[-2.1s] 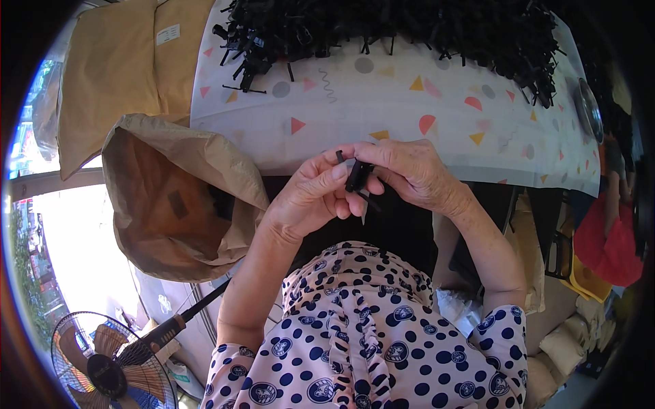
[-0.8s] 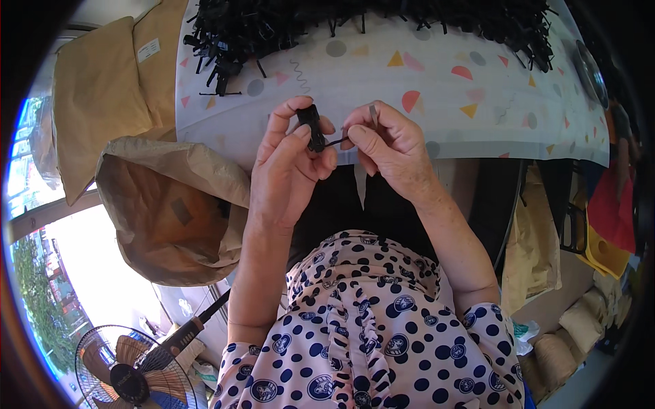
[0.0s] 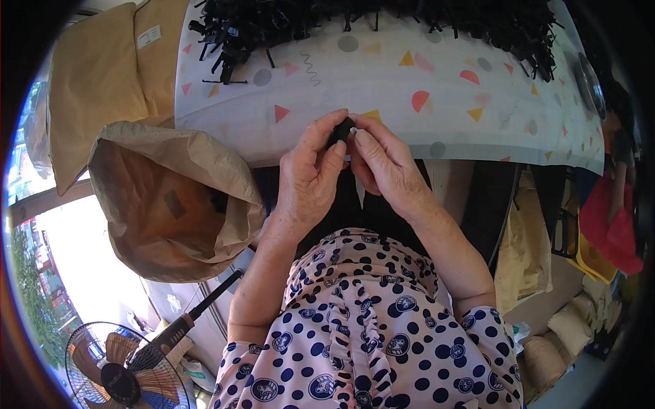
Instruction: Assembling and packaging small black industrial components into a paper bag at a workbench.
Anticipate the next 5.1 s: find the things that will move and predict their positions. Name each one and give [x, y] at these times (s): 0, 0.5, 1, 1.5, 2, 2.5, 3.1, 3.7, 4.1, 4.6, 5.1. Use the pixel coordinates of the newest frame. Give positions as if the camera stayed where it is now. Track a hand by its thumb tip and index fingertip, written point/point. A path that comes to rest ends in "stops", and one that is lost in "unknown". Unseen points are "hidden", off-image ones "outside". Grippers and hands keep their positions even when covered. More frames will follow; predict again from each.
small metal blade tool: [353, 133] [337, 135] hidden hidden hidden hidden [402, 30] hidden hidden hidden hidden
black plastic component: [340, 133] [331, 133] [223, 151] hidden hidden hidden hidden hidden hidden hidden hidden
black plastic component: hidden hidden hidden hidden hidden [403, 105] [403, 105] [403, 105] [403, 104] [393, 153] [377, 263]
heap of black plastic components: [368, 14] [368, 14] [368, 14] outside outside outside [381, 2] [379, 14] [386, 27] stops
left hand: [342, 145]/[343, 115] [329, 145]/[330, 118] [232, 163]/[226, 140] [293, 101]/[270, 46] [386, 52]/[385, 25] outside [321, 74]/[335, 61] [294, 77]/[312, 62] [315, 85]/[322, 69] [369, 140]/[393, 145] [366, 255]/[376, 240]
right hand: [361, 131]/[342, 123] [342, 133]/[326, 117] [378, 40]/[390, 10] outside [420, 47]/[428, 31] outside [403, 33]/[398, 10] [461, 43]/[456, 19] [412, 116]/[417, 100] [403, 157]/[396, 139] [392, 248]/[378, 251]

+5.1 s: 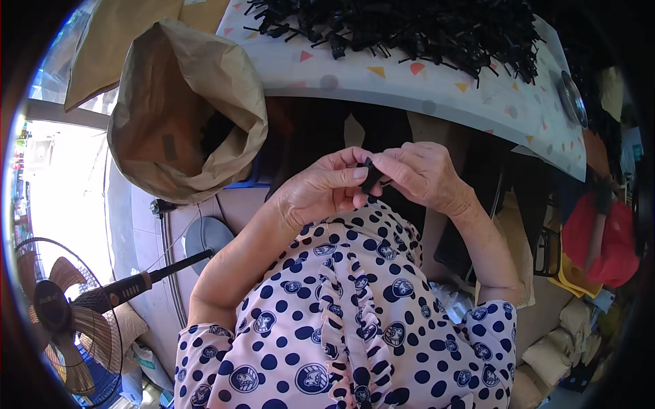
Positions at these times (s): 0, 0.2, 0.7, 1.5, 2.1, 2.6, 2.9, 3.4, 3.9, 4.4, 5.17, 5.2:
small metal blade tool: hidden hidden [344, 171] [346, 160] [375, 150] [356, 160] [359, 126] [362, 76] [364, 36] [379, 8] [373, 131] [372, 131]
black plastic component: [372, 175] [365, 168] [337, 166] [342, 157] [337, 162] [335, 175] [324, 168] [318, 169] [218, 129] hidden hidden hidden
left hand: [361, 166]/[371, 159] [358, 179]/[360, 160] [336, 176]/[342, 151] [339, 166]/[343, 145] [328, 165]/[335, 137] [338, 191]/[344, 158] [330, 180]/[328, 157] [322, 177]/[319, 160] [222, 137]/[216, 120] [285, 117]/[275, 93] [358, 163]/[356, 120] [356, 163]/[355, 121]
right hand: [385, 173]/[374, 155] [372, 178]/[372, 147] [348, 172]/[335, 158] [351, 159]/[336, 148] [358, 163]/[354, 157] [340, 176]/[343, 176] [339, 172]/[334, 180] [329, 173]/[326, 173] [356, 42]/[361, 39] [372, 20]/[378, 28] [353, 141]/[355, 136] [353, 141]/[354, 137]

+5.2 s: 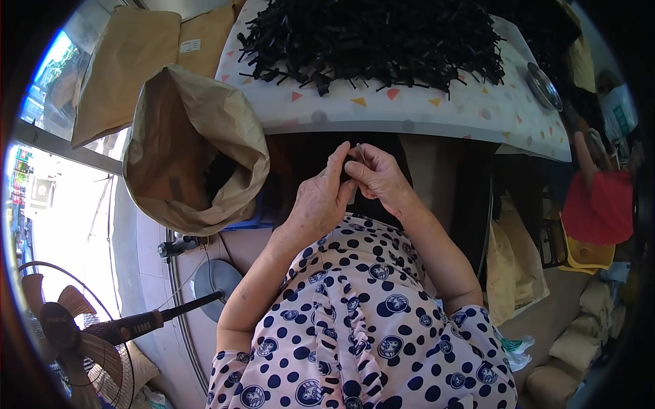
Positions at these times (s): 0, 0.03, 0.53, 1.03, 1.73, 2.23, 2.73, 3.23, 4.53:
small metal blade tool: [361, 153] [361, 153] [348, 169] [340, 171] [340, 169] [338, 173] [346, 168] [354, 163] [318, 167]
black plastic component: [348, 166] [348, 165] [340, 167] [335, 169] [333, 168] [335, 170] [334, 180] [307, 173] [311, 170]
left hand: [352, 183]/[345, 145] [351, 184]/[345, 146] [339, 180]/[340, 154] [335, 181]/[337, 158] [333, 182]/[334, 159] [333, 183]/[335, 161] [329, 185]/[335, 167] [302, 172]/[306, 155] [316, 179]/[311, 160]
right hand: [345, 164]/[346, 160] [345, 164]/[346, 162] [355, 167]/[341, 159] [344, 172]/[332, 161] [344, 169]/[329, 164] [343, 174]/[330, 164] [337, 177]/[326, 172] [337, 175]/[333, 171] [320, 171]/[318, 175]

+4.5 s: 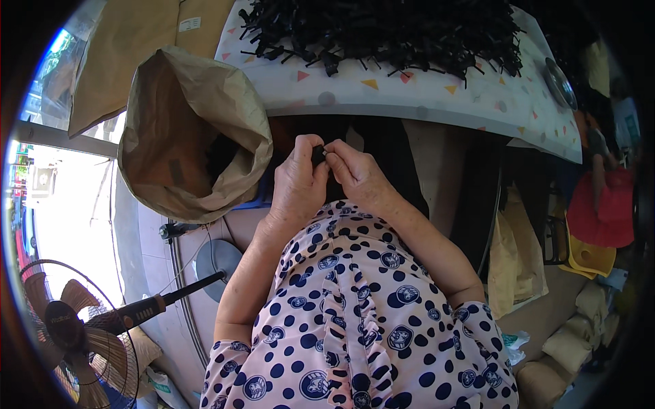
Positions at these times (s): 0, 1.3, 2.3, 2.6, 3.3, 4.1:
small metal blade tool: [325, 152] hidden [335, 109] [346, 101] [371, 84] hidden
black plastic component: hidden [347, 107] [333, 108] [331, 97] [340, 94] [331, 104]
left hand: [323, 165]/[318, 145] [328, 85]/[351, 95] [334, 118]/[334, 100] [328, 111]/[330, 92] [338, 94]/[338, 82] [336, 116]/[335, 95]
right hand: [327, 157]/[325, 161] [368, 109]/[352, 84] [338, 106]/[332, 99] [334, 104]/[330, 94] [355, 92]/[353, 90] [343, 102]/[338, 112]

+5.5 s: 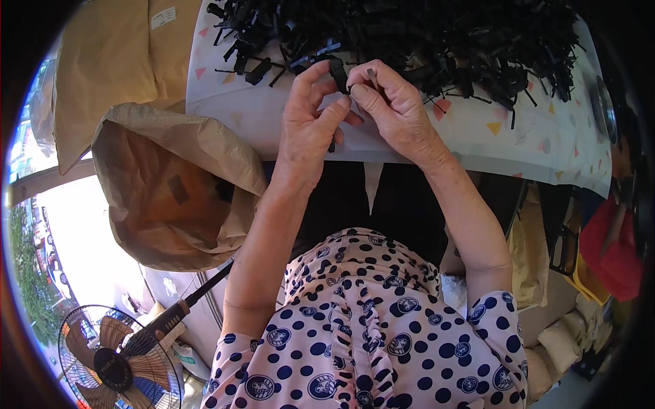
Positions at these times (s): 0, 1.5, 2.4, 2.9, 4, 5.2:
small metal blade tool: [374, 79] [353, 109] [383, 114] [362, 122] hidden [387, 142]
black plastic component: [332, 143] hidden [314, 169] hidden hidden hidden
black plastic component: [339, 76] [347, 113] [325, 115] [340, 143] [301, 151] hidden
left hand: [343, 100]/[326, 67] [345, 126]/[348, 98] [309, 118]/[314, 98] [347, 160]/[341, 124] [302, 154]/[295, 134] [365, 172]/[366, 138]
right hand: [350, 91]/[350, 93] [356, 107]/[342, 98] [352, 136]/[351, 122] [343, 143]/[347, 142] [346, 136]/[349, 131] [371, 153]/[373, 146]

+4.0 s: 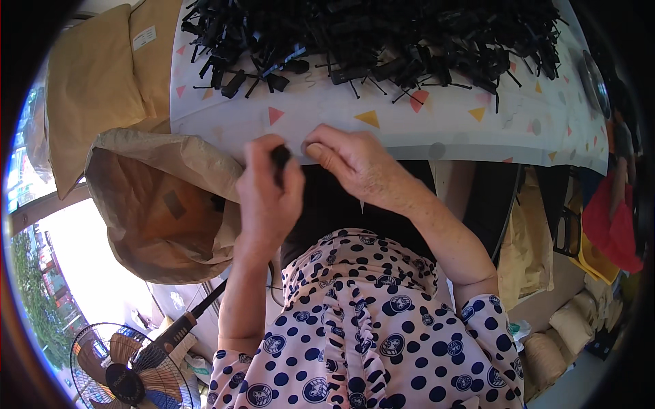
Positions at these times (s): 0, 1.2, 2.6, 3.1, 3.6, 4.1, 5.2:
small metal blade tool: hidden [364, 140] [354, 126] [366, 131] [338, 141] [303, 144] [378, 66]
black plastic component: hidden [339, 152] [308, 150] [344, 149] [332, 139] [297, 141] hidden
left hand: [281, 161]/[270, 143] [346, 173]/[344, 139] [301, 147]/[310, 120] [345, 165]/[349, 132] [331, 153]/[329, 123] [285, 155]/[288, 129] [375, 119]/[343, 59]
right hand: [321, 139]/[324, 134] [348, 153]/[350, 146] [334, 141]/[327, 129] [349, 144]/[343, 136] [343, 143]/[330, 125] [311, 141]/[302, 119] [356, 77]/[352, 79]

